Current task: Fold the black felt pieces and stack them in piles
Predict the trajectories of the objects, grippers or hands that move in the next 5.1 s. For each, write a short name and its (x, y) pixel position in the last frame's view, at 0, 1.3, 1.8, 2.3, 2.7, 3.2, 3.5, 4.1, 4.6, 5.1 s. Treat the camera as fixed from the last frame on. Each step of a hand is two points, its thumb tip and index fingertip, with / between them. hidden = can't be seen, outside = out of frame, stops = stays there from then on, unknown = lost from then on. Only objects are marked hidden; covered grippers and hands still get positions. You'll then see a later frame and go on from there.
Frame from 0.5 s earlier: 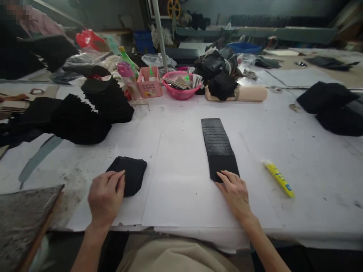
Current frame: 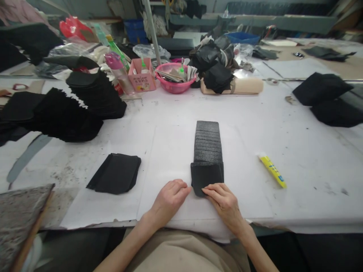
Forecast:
black felt piece: (206, 178) (187, 211) (188, 212) stops
left hand: (186, 192)/(191, 190) (177, 194)/(182, 188) (179, 195)/(181, 193) (179, 195)/(182, 193) (179, 195)/(185, 190) (178, 198)/(188, 190) (178, 198)/(191, 190) (178, 197)/(194, 190) (180, 197)/(198, 191) (182, 198)/(196, 192)
right hand: (209, 193)/(202, 190) (192, 189)/(191, 191) (196, 194)/(189, 191) (197, 196)/(189, 190) (197, 196)/(190, 191) (200, 196)/(193, 192) (202, 197)/(196, 192) (206, 195)/(200, 192) (210, 198)/(201, 191) (203, 197)/(196, 191)

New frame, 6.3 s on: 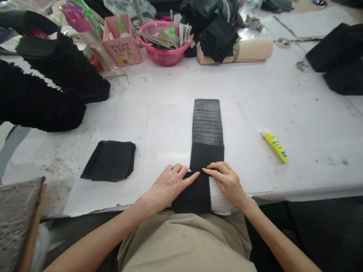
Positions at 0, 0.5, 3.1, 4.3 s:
black felt piece: (192, 193) (192, 192) (117, 158) (110, 161)
black felt piece: (207, 156) (207, 156) (209, 155) (193, 188)
fanned row of black felt pieces: (208, 134) (208, 134) (208, 134) (201, 143)
left hand: (183, 179)/(199, 173) (177, 180)/(183, 174) (90, 162)/(90, 155) (177, 183)/(177, 184)
right hand: (215, 173)/(204, 170) (211, 177)/(201, 172) (206, 176)/(203, 170) (196, 191)/(193, 189)

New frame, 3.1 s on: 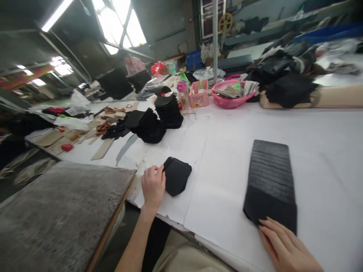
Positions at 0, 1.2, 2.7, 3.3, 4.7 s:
black felt piece: (270, 211) (246, 246) (239, 249) stops
fanned row of black felt pieces: (271, 184) (264, 192) (271, 189) stops
left hand: (163, 172)/(163, 167) (226, 228)/(225, 229) (225, 216)/(228, 215) (223, 221)/(229, 219) (223, 224)/(240, 222)
right hand: (266, 240)/(260, 229) (252, 254)/(248, 249) (245, 225)/(243, 222) (251, 232)/(239, 223) (258, 234)/(248, 226)

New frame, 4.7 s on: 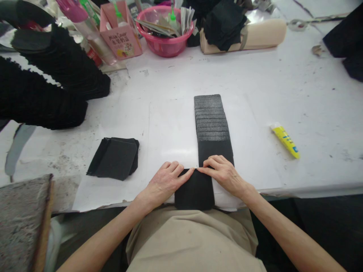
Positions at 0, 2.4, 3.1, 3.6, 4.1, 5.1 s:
black felt piece: (195, 189) (206, 175) (208, 174) (195, 191) (193, 189) (120, 157)
right hand: (205, 172)/(198, 170) (211, 173)/(204, 170) (211, 175)/(212, 171) (207, 174)/(204, 169) (203, 172)/(205, 171) unknown

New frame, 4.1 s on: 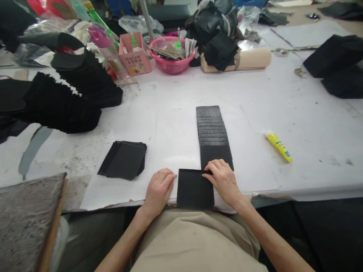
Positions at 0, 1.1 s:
black felt piece: (195, 189) (129, 158)
left hand: (172, 179)/(177, 176) (107, 157)/(109, 156)

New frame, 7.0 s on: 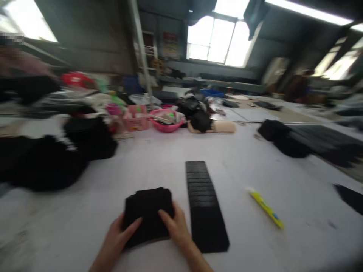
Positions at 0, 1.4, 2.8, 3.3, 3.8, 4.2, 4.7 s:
black felt piece: (149, 214) (11, 142) (16, 154) (14, 154) (10, 153) stops
black felt piece: (209, 230) hidden hidden (198, 230) (202, 227) (201, 229) (202, 226)
small stack of folded black felt: (149, 218) (13, 147) (24, 157) (18, 158) (9, 158) stops
fanned row of black felt pieces: (204, 202) (204, 202) hidden (191, 198) (198, 198) stops
right hand: (157, 213)/(159, 203) (26, 141)/(41, 138) unknown

